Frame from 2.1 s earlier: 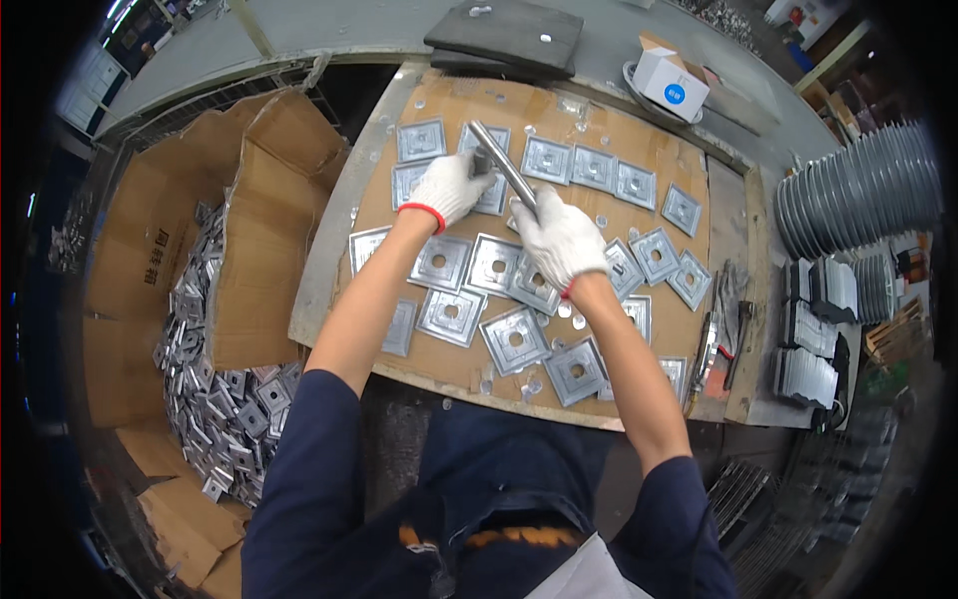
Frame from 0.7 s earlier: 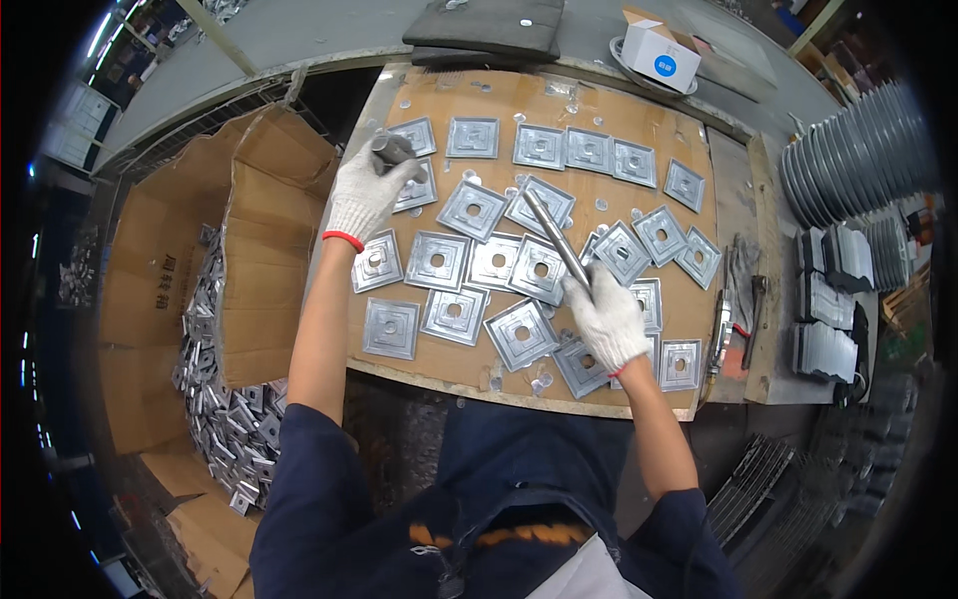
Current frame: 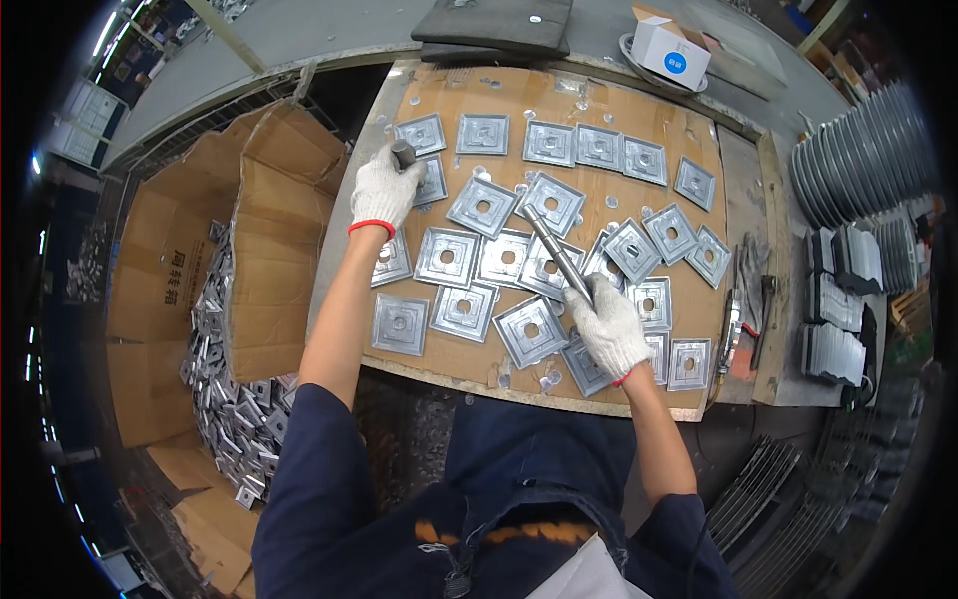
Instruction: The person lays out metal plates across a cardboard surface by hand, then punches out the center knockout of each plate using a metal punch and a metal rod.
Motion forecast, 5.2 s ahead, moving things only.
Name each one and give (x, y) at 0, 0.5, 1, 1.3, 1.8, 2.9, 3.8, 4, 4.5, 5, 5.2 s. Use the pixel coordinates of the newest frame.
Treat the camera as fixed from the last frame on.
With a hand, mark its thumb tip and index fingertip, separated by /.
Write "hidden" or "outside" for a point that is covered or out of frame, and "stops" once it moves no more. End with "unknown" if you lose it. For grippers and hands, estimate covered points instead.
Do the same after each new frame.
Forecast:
long shiny metal rod: (558, 255) (489, 184) (432, 151) (496, 182) (547, 233) (556, 253) (496, 197) (439, 61) (423, 88) (433, 113) (464, 128)
short dark metal punch: (404, 157) (407, 167) (415, 164) (414, 153) (380, 131) (395, 127) (411, 136) (410, 137) (406, 132) (412, 135) (404, 130)
square metal plate: (427, 180) (427, 180) (427, 180) (442, 174) (430, 203) stops
left hand: (422, 166)/(404, 163) (426, 175)/(411, 173) (431, 177)/(410, 173) (432, 167)/(418, 155) (404, 134)/(394, 128) (406, 124)/(387, 122) (419, 151)/(408, 150) (424, 150)/(409, 146) (424, 139)/(409, 137) (428, 143)/(408, 140) (422, 137)/(404, 140)
right hand: (567, 291)/(583, 293) (507, 227)/(526, 225) (448, 188)/(477, 185) (502, 227)/(528, 228) (556, 272)/(573, 271) (563, 288)/(577, 285) (506, 232)/(529, 234) (442, 126)/(469, 122) (438, 130)/(470, 131) (444, 148)/(475, 156) (475, 172)/(503, 176)

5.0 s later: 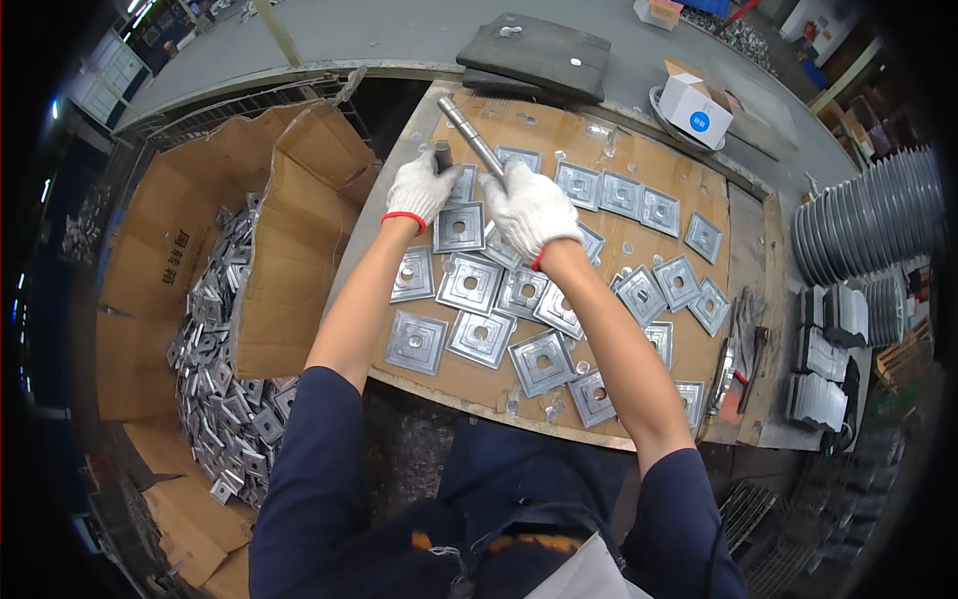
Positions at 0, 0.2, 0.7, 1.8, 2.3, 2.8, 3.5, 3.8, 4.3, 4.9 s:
long shiny metal rod: (474, 142) (502, 161) (539, 217) (564, 102) (556, 126) (571, 193) (578, 246) (621, 255) (619, 262) (621, 263)
short dark metal punch: (443, 157) (436, 152) (434, 134) (501, 143) (503, 143) (513, 156) (493, 138) (479, 150) (509, 170) (507, 154)
square metal plate: (519, 163) (519, 163) (519, 163) (519, 163) (519, 163) (530, 186) (503, 187) (494, 185) (521, 185) (522, 185)
left hand: (458, 168)/(437, 161) (454, 162)/(434, 161) (453, 140)/(441, 142) (518, 158)/(503, 150) (517, 158)/(502, 151) (531, 174)/(518, 163) (511, 149)/(498, 143) (496, 153)/(472, 156) (517, 158)/(507, 170) (521, 167)/(511, 159)
right hand: (482, 178)/(507, 189) (508, 206)/(531, 212) (545, 251)/(565, 262) (568, 149)/(583, 161) (561, 167)/(578, 178) (571, 232)/(585, 241) (587, 280)/(598, 287) (624, 286)/(627, 297) (622, 292)/(623, 301) (624, 295)/(627, 305)

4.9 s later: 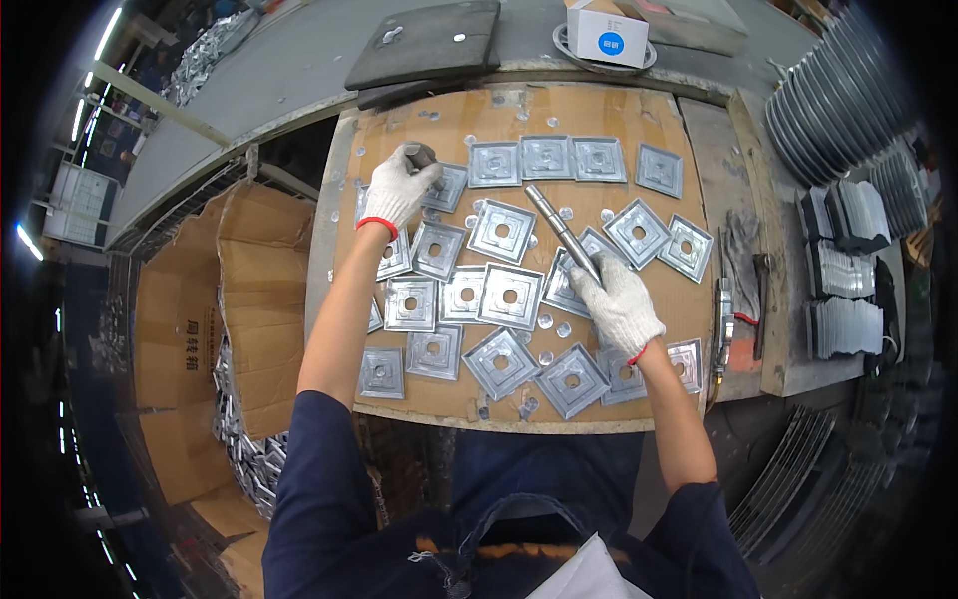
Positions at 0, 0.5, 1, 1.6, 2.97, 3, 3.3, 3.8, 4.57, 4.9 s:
long shiny metal rod: (564, 234) (522, 210) (420, 177) (461, 155) (452, 182) (450, 173) (480, 207) (467, 196) (462, 177) (477, 225)
short dark metal punch: (419, 160) (419, 161) (425, 162) (429, 161) (409, 184) (404, 183) (408, 175) (412, 168) (407, 187) (405, 180)
square metal plate: (442, 186) (442, 185) (442, 185) (442, 185) (437, 200) (433, 196) (431, 196) (443, 195) (435, 206) (431, 215)
left hand: (436, 168)/(427, 163) (433, 166)/(417, 167) (440, 171)/(425, 166) (447, 170)/(428, 169) (428, 197)/(423, 178) (426, 196)/(421, 177) (423, 191)/(417, 173) (428, 184)/(420, 167) (422, 206)/(422, 187) (424, 196)/(418, 179)
right hand: (574, 269)/(588, 276) (536, 243)/(559, 247) (443, 193)/(470, 185) (476, 186)/(506, 186) (469, 207)/(492, 204) (470, 208)/(493, 206) (489, 242)/(514, 242) (469, 219)/(492, 217) (476, 214)/(503, 217) (495, 271)/(522, 268)

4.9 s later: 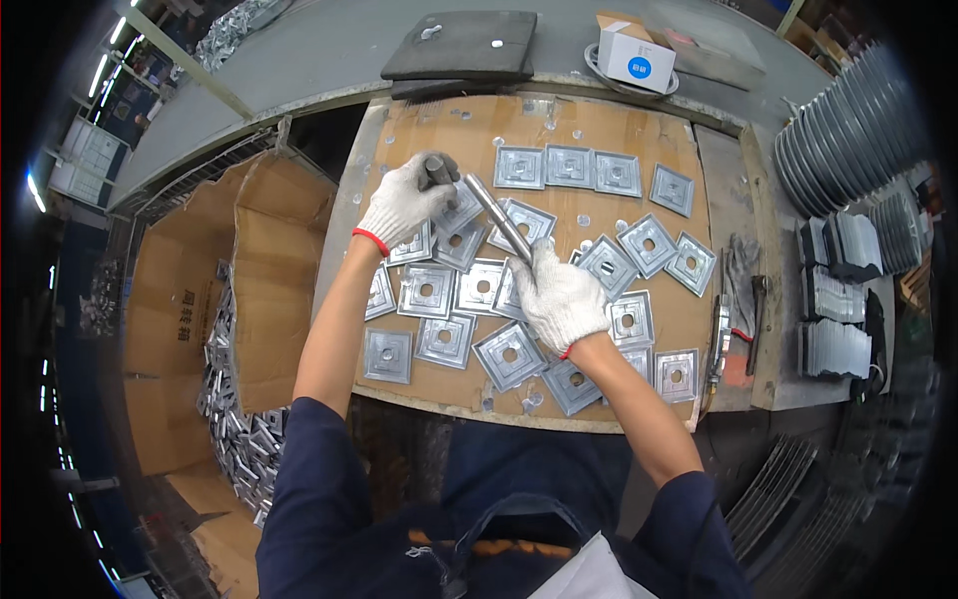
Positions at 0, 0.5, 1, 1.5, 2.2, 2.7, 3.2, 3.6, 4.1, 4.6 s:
long shiny metal rod: (501, 222) (492, 235) (525, 209) (598, 247) (597, 251) (593, 146) (541, 130) (563, 211) (546, 178) (596, 251)
short dark metal punch: (436, 171) (433, 180) (424, 163) (511, 139) (515, 139) (521, 141) (515, 144) (507, 145) (465, 143) (548, 139)
square metal plate: (455, 208) (460, 214) (478, 240) stops
square metal plate: (519, 166) (519, 166) (519, 166) (519, 166) (519, 166) (519, 166) (519, 166) (515, 180) stops
left hand: (452, 189)/(448, 171) (446, 192)/(441, 173) (442, 168)/(434, 152) (527, 150)/(510, 131) (532, 151)/(514, 139) (534, 155)/(519, 146) (536, 156)/(517, 145) (519, 156)/(506, 141) (486, 162)/(482, 147) (564, 151)/(545, 137)
right hand: (515, 267)/(539, 268) (512, 282)/(532, 278) (535, 245)/(553, 255) (606, 276)/(621, 284) (603, 279)/(615, 285) (600, 194)/(615, 204) (554, 161)/(580, 171) (572, 237)/(592, 238) (559, 208)/(575, 217) (607, 279)/(622, 283)

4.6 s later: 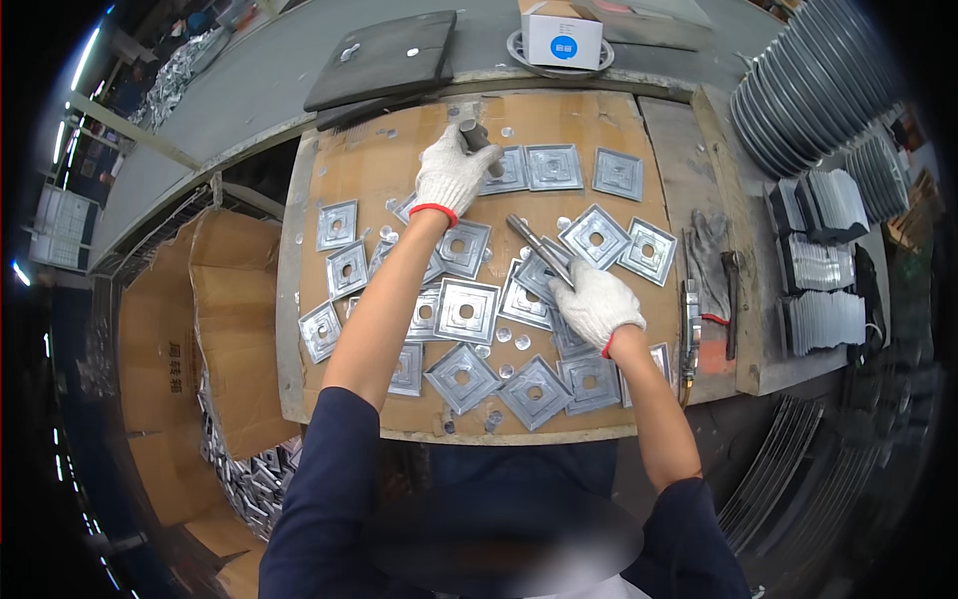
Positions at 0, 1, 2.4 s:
long shiny metal rod: (543, 253) (555, 66) (583, 218)
short dark metal punch: (477, 142) (504, 148) (483, 146)
left hand: (495, 152)/(476, 141) (517, 158)/(498, 147) (500, 156)/(488, 150)
right hand: (557, 282)/(577, 282) (548, 136)/(573, 143) (593, 252)/(605, 255)

